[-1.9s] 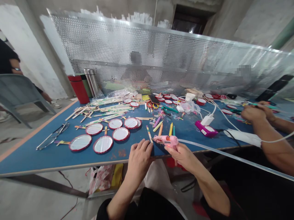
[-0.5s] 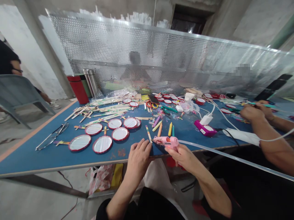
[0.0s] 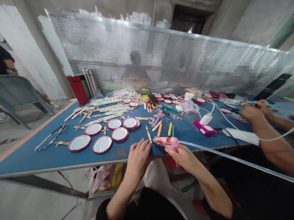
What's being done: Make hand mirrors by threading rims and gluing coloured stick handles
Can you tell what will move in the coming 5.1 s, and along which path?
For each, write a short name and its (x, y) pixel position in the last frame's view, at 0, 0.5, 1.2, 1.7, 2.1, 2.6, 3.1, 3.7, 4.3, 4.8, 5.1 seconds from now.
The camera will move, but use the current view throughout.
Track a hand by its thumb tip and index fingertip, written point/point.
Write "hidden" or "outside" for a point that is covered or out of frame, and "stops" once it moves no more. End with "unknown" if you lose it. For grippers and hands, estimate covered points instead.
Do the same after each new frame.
pink hot glue gun: (169, 142) (169, 143) (169, 144) (168, 142) (167, 140) (166, 139) (165, 138) (164, 136) (164, 137) (165, 139) (166, 140)
right hand: (166, 147)/(165, 154) (166, 149)/(166, 155) (166, 150)/(170, 160) (166, 149)/(165, 154) (165, 146)/(162, 149) (164, 144)/(160, 146) (163, 143)/(159, 146) (163, 142)/(164, 153) (163, 143)/(164, 153) (164, 145)/(161, 149) (164, 146)/(159, 145)

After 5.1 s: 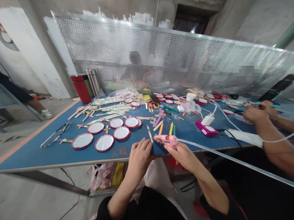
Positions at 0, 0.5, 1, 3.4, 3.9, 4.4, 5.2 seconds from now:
pink hot glue gun: (168, 140) (169, 142) (170, 141) hidden (181, 136) (190, 124) (188, 126)

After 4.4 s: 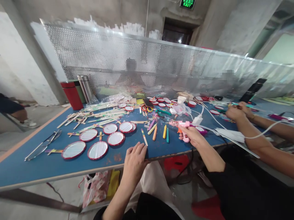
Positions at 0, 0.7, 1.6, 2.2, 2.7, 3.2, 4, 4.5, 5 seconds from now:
round red-rimmed mirror: (126, 127) (126, 127) (126, 127) (126, 127) (125, 127) (140, 132) (143, 149) (150, 150) (147, 142)
left hand: (148, 158)/(148, 146) (147, 158)/(148, 147) (146, 159)/(147, 147) (147, 158)/(146, 148) (150, 156)/(145, 147) (135, 145)/(136, 143) (135, 145)/(132, 141) (139, 148)/(140, 149) (139, 149)/(140, 140)
right hand: (178, 125)/(177, 122) (180, 125)/(180, 123) (152, 146)/(149, 148) (132, 134)/(130, 122) (122, 132)/(122, 121) (142, 143)/(132, 121) (140, 160)/(144, 138) (151, 158)/(153, 137) (148, 150)/(149, 131)

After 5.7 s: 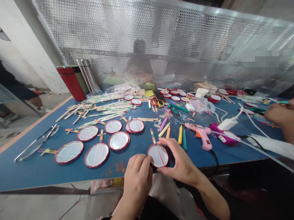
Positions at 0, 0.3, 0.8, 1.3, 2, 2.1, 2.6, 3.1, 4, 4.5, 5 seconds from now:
round red-rimmed mirror: (158, 156) (159, 153) (157, 150) stops
left hand: (147, 162)/(153, 159) (150, 162)/(154, 156) (148, 158)/(153, 153) (149, 157)/(153, 152) (149, 155)/(152, 153) (148, 156)/(152, 153) (148, 156)/(153, 153) (147, 154)/(152, 155) (153, 151)/(152, 139) stops
right hand: (160, 167)/(159, 140) (160, 163)/(161, 139) (158, 160)/(160, 137) (158, 159)/(160, 138) (157, 160)/(158, 137) (157, 160)/(158, 138) (155, 160)/(153, 140) stops

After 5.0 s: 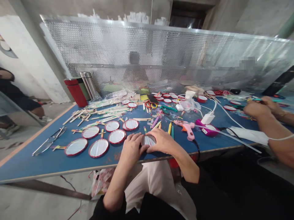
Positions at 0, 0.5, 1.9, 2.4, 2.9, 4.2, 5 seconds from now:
left hand: (146, 144)/(145, 136) (146, 145)/(145, 136) (146, 145)/(145, 136) (146, 146)/(144, 136) (147, 145)/(144, 134) (138, 141)/(140, 145) (140, 142)/(140, 148)
right hand: (147, 152)/(146, 135) (147, 152)/(147, 135) (147, 151)/(147, 135) (147, 151)/(147, 135) (147, 151)/(147, 134) (148, 121)/(150, 123) (140, 137)/(140, 137)

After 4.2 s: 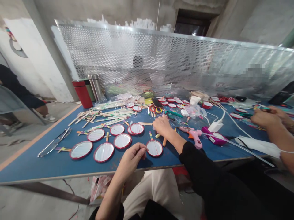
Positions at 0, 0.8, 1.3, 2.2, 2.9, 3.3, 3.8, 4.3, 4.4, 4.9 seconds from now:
pink hot glue gun: (193, 133) (193, 133) (193, 133) (194, 134) (206, 128) (207, 130) (211, 139) (208, 158) (207, 160) (194, 165)
short wooden stick: hidden (147, 144) (152, 154) (150, 147) (146, 141) (146, 142) (148, 144) (149, 145) (149, 145) (151, 147)
left hand: (145, 147)/(147, 152) (147, 149)/(147, 155) (150, 155)/(149, 162) (149, 148)/(147, 154) (146, 144)/(145, 149) (146, 145)/(145, 150) (147, 147)/(146, 152) (148, 146)/(148, 153) (148, 146)/(148, 153) (149, 149)/(148, 156)
right hand: (154, 126)/(155, 128) (148, 144)/(148, 144) (155, 149)/(155, 154) (198, 139)/(201, 141) (201, 136)/(201, 138) (200, 138)/(202, 138) (204, 144)/(204, 148) (195, 162)/(201, 178) (194, 163)/(195, 171) (183, 172)/(180, 170)

